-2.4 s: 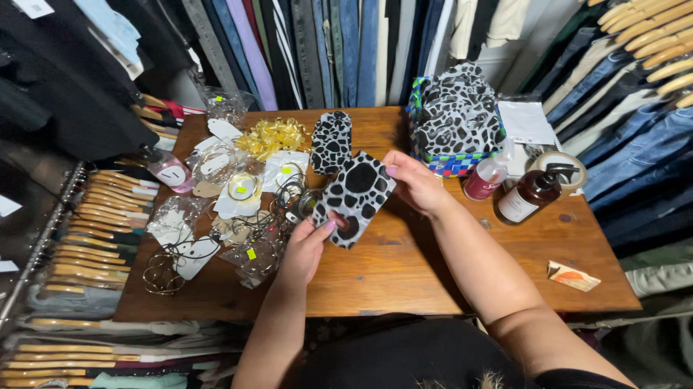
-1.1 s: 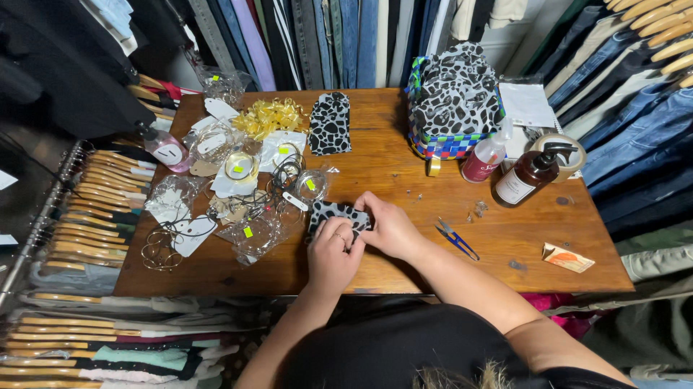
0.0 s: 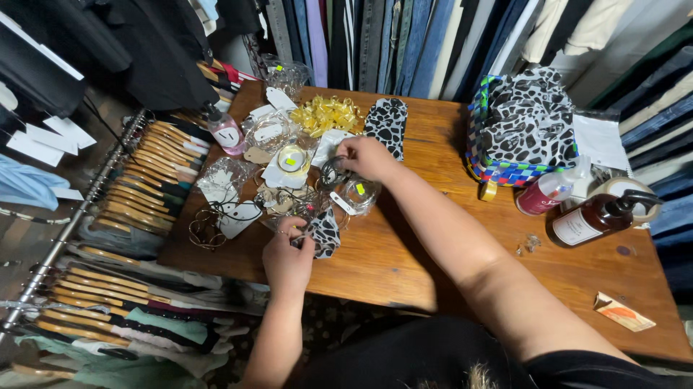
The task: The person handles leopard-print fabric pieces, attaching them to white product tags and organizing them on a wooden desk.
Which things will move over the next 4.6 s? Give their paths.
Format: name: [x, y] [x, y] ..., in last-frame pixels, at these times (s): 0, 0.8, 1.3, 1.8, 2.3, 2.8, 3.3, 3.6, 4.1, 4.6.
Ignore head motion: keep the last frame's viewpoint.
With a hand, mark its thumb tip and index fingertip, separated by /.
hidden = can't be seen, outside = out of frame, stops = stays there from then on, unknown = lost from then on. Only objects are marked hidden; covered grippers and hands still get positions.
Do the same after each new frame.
leopard-print pouch: [322, 232] [405, 213] [371, 215] [401, 202] [411, 215] [421, 215] [430, 221] [434, 225] [437, 243] [429, 240]
coiled black cord: [335, 172] [418, 168] [467, 129] [452, 184] [456, 198] [449, 214] [453, 207] [455, 206] [459, 205] [456, 211]
left hand: [308, 237]/[303, 228] [403, 194]/[405, 167] [386, 185]/[369, 165] [390, 193]/[394, 185] [401, 199]/[405, 195] [411, 196]/[411, 201] [419, 200]/[421, 204] [419, 205]/[420, 210] [421, 210]/[418, 216] [420, 213]/[415, 216]
right hand: [338, 165]/[342, 159] [427, 152]/[425, 141] [479, 123]/[480, 118] [468, 181]/[469, 174] [465, 201]/[466, 194] [435, 231]/[439, 232] [430, 229]/[442, 180] [440, 218]/[438, 189] [455, 215]/[445, 187] [450, 216]/[444, 205]

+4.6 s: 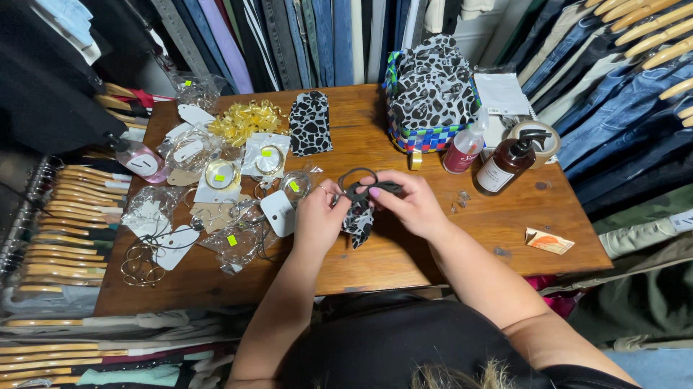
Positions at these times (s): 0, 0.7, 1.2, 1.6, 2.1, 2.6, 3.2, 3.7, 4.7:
leopard-print pouch: [358, 220] [354, 236] [355, 233] [350, 207] [352, 217] [352, 227] [351, 220] [347, 220] [354, 220]
coiled black cord: [366, 186] [360, 216] hidden hidden hidden hidden hidden hidden hidden
left hand: [347, 197]/[342, 200] [356, 193]/[358, 200] [373, 225]/[349, 187] [358, 231]/[353, 194] [363, 234]/[364, 200] [360, 212]/[368, 201] [353, 213]/[358, 203] [349, 213]/[356, 194] [360, 217]/[356, 213]
right hand: [369, 192]/[362, 183] [362, 219]/[368, 220] [367, 226]/[371, 225] [371, 218]/[361, 194] [359, 205]/[359, 205] [359, 227]/[371, 226] [361, 216]/[367, 210] [367, 222]/[364, 212] [369, 208]/[375, 206]

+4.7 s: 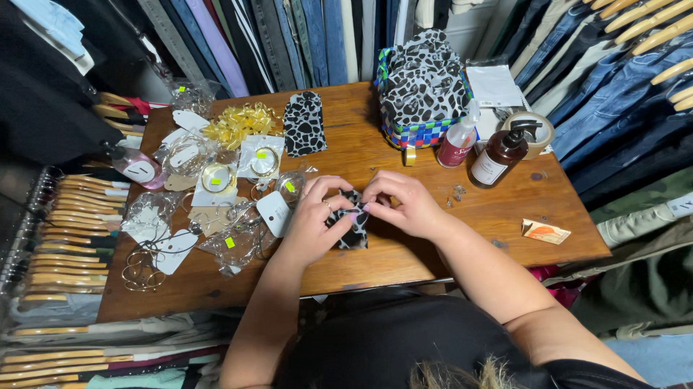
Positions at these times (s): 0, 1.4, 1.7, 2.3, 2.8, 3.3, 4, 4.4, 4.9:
leopard-print pouch: [349, 219] [366, 209] [362, 222] [393, 132] [412, 96] [417, 89] stops
leopard-print pouch: [304, 124] [304, 124] [304, 124] [304, 124] [304, 124] [304, 124] [304, 124] [299, 125] [312, 169]
left hand: [354, 215]/[351, 212] [338, 188]/[341, 185] [356, 204]/[353, 200] [337, 179]/[338, 173] [279, 193]/[285, 195] [290, 218]/[292, 216] [277, 238]/[279, 240] [282, 230]/[284, 230] [292, 196]/[303, 190]
right hand: [363, 206]/[369, 204] [384, 214]/[388, 207] [381, 233]/[380, 205] [402, 136]/[407, 132] [431, 111]/[432, 102] [373, 106]/[367, 87] [314, 155]/[313, 145] [316, 144]/[319, 143] [338, 129]/[338, 133]

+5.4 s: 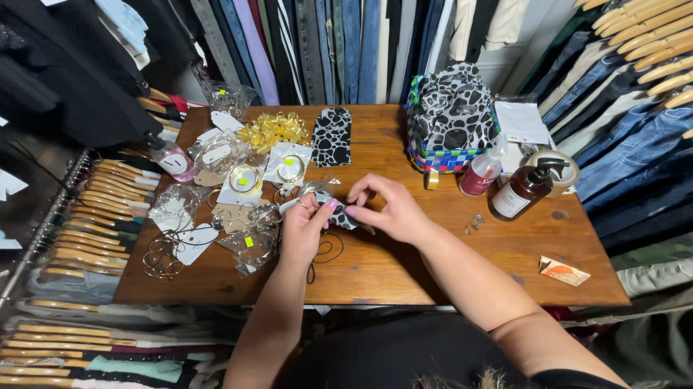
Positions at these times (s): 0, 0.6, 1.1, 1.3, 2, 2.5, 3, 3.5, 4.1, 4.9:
leopard-print pouch: [341, 214] [347, 215] [339, 211] [326, 202] [230, 214] [296, 232] [281, 209] [302, 181] [319, 212] [286, 213]
black cord necklace on white card: [289, 209] [289, 209] [289, 209] [291, 212] [297, 222] [316, 200] [298, 169] [328, 139] [349, 144] [345, 166]
left hand: [332, 202]/[330, 212] [328, 216]/[315, 228] [327, 214]/[328, 227] [315, 216]/[315, 193] [201, 219]/[208, 223] [311, 204]/[302, 184] [287, 167]/[288, 161] [310, 134]/[317, 136] [326, 203]/[324, 196] [260, 179]/[268, 187]
right hand: [347, 212]/[350, 197] [353, 203]/[354, 203] [351, 210]/[356, 200] [341, 215]/[337, 198] [327, 233]/[327, 226] [345, 170]/[339, 168] [379, 145]/[374, 139] [350, 150]/[348, 143] [363, 154]/[365, 156] [365, 173]/[366, 175]

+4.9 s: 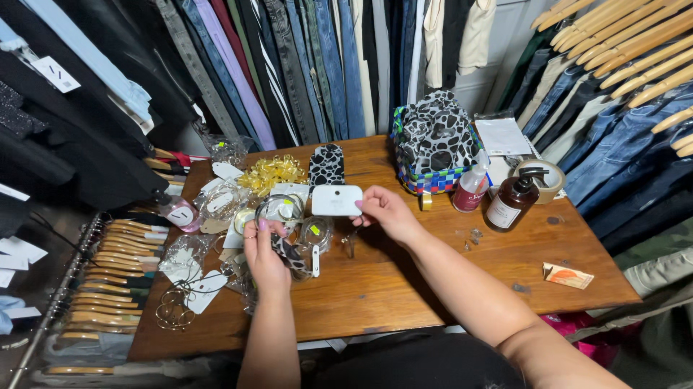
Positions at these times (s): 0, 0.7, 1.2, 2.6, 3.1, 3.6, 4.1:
leopard-print pouch: [287, 251] [285, 221] [314, 174] [293, 111] [292, 109] [282, 67] [282, 24]
black cord necklace on white card: [337, 200] [335, 163] [337, 114] [325, 47] [323, 42] outside outside
left hand: [259, 221]/[268, 228] [301, 194]/[288, 176] [332, 125]/[326, 130] [304, 41]/[304, 50] [303, 38]/[304, 42] outside outside
right hand: [357, 203]/[360, 206] [361, 160]/[362, 154] [347, 192]/[338, 161] [388, 158]/[380, 128] [360, 151]/[348, 169] [376, 150]/[361, 170] [386, 118]/[377, 90]

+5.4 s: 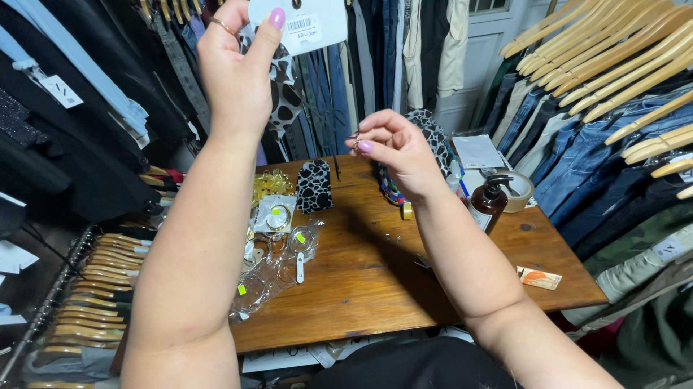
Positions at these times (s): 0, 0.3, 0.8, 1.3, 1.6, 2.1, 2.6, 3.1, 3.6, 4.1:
leopard-print pouch: [280, 92] [294, 109] [311, 134] [306, 170] [284, 215] [283, 226] [297, 212] [308, 208] [326, 202] [326, 206]
black cord necklace on white card: [299, 23] [322, 41] [351, 78] [349, 133] [327, 180] [316, 183] [315, 161] [321, 160] [332, 142] [333, 149]
left hand: [277, 12]/[278, 14] [303, 34]/[304, 40] [331, 65]/[329, 74] [332, 111]/[327, 117] [311, 167]/[308, 171] [300, 174]/[300, 178] [293, 157]/[294, 161] [300, 157]/[298, 160] [308, 144]/[308, 148] [310, 148]/[310, 153]
right hand: [361, 147]/[362, 129] [377, 106]/[379, 93] [364, 113]/[350, 123] [389, 117]/[382, 113] [395, 132]/[387, 128] [382, 177]/[379, 176] [364, 212]/[361, 200] [361, 223]/[354, 202] [359, 232]/[354, 225] [365, 220]/[368, 213]

